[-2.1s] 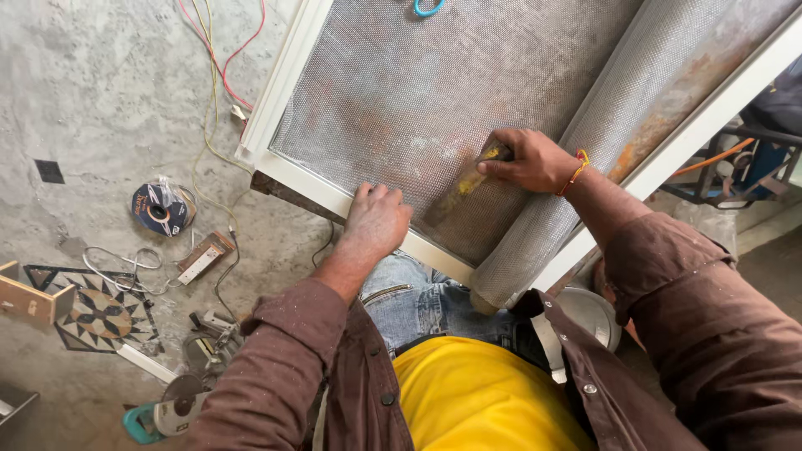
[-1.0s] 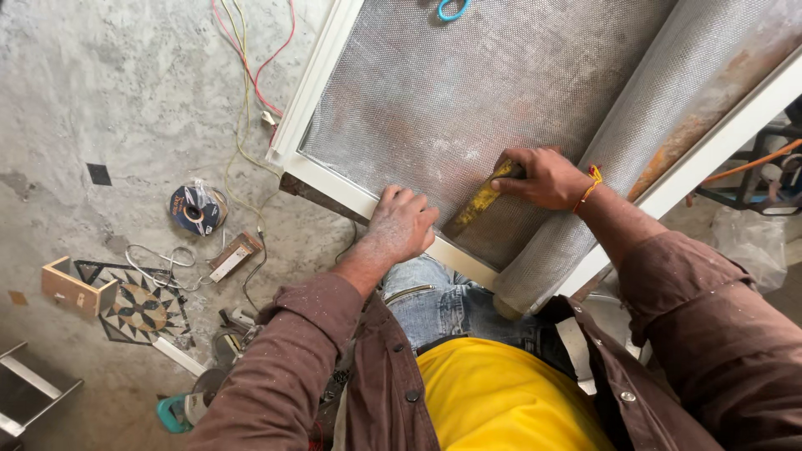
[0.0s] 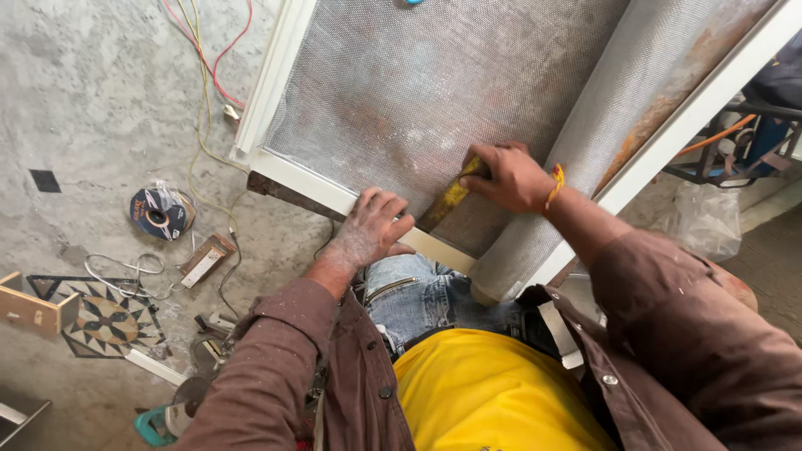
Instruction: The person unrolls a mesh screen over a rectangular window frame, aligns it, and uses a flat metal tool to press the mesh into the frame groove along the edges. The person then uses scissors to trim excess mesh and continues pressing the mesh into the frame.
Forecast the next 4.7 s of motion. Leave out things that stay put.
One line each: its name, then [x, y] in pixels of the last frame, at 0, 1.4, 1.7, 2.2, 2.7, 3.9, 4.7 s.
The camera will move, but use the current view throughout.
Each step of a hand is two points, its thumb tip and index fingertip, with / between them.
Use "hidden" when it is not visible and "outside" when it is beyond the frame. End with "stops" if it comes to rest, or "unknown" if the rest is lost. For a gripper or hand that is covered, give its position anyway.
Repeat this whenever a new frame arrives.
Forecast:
flat metal try square: [454, 193] [471, 186] [486, 173] [558, 206] [582, 197] [530, 215] [530, 252]
roll of gray wire mesh: [597, 132] [597, 132] [558, 132] [603, 133] [640, 113] [700, 92] [662, 77]
left hand: [408, 254]/[407, 222] [433, 266]/[428, 223] [491, 267]/[464, 217] [537, 256]/[506, 213] [570, 265]/[542, 215] [616, 270]/[586, 230] [514, 262]/[484, 269]
right hand: [464, 186]/[470, 174] [492, 187]/[503, 168] [521, 168]/[522, 156] [596, 207]/[598, 204] [615, 200]/[619, 195] [545, 200]/[542, 185] [547, 253]/[546, 238]

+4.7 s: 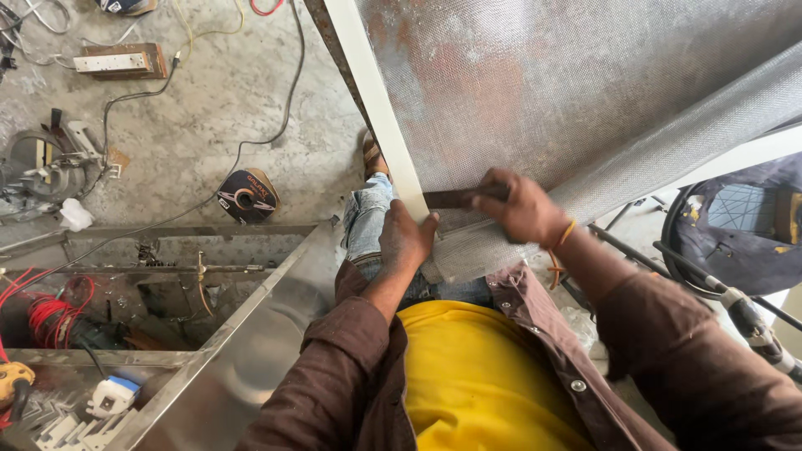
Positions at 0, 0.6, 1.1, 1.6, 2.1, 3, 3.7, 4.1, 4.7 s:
flat metal try square: [464, 198] [465, 158] [457, 154] [435, 152] [443, 52] [436, 42] [443, 38] [442, 38] [414, 42]
left hand: [436, 216]/[405, 209] [435, 216]/[401, 206] [437, 216]/[402, 208] [437, 216]/[404, 209] [435, 221]/[401, 212] [363, 36]/[363, 25] [353, 14]/[356, 17] [350, 28]/[364, 27] [355, 85]/[369, 41]
right hand: [478, 205]/[484, 197] [485, 155]/[483, 150] [467, 155]/[471, 152] [447, 159]/[457, 157] [462, 52]/[464, 56] [458, 36]/[457, 36] [460, 34]/[454, 35] [459, 34]/[454, 36] [416, 40]/[426, 36]

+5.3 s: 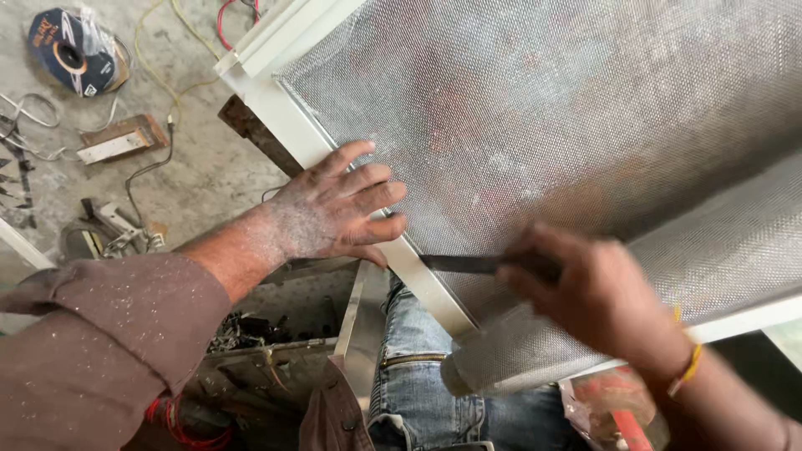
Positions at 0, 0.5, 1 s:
flat metal try square: [486, 264] [497, 241] [479, 178]
left hand: [385, 269]/[390, 218] [381, 271]/[391, 220] [358, 157]/[320, 92]
right hand: [488, 272]/[504, 262] [505, 246]/[521, 252] [502, 173]/[513, 178]

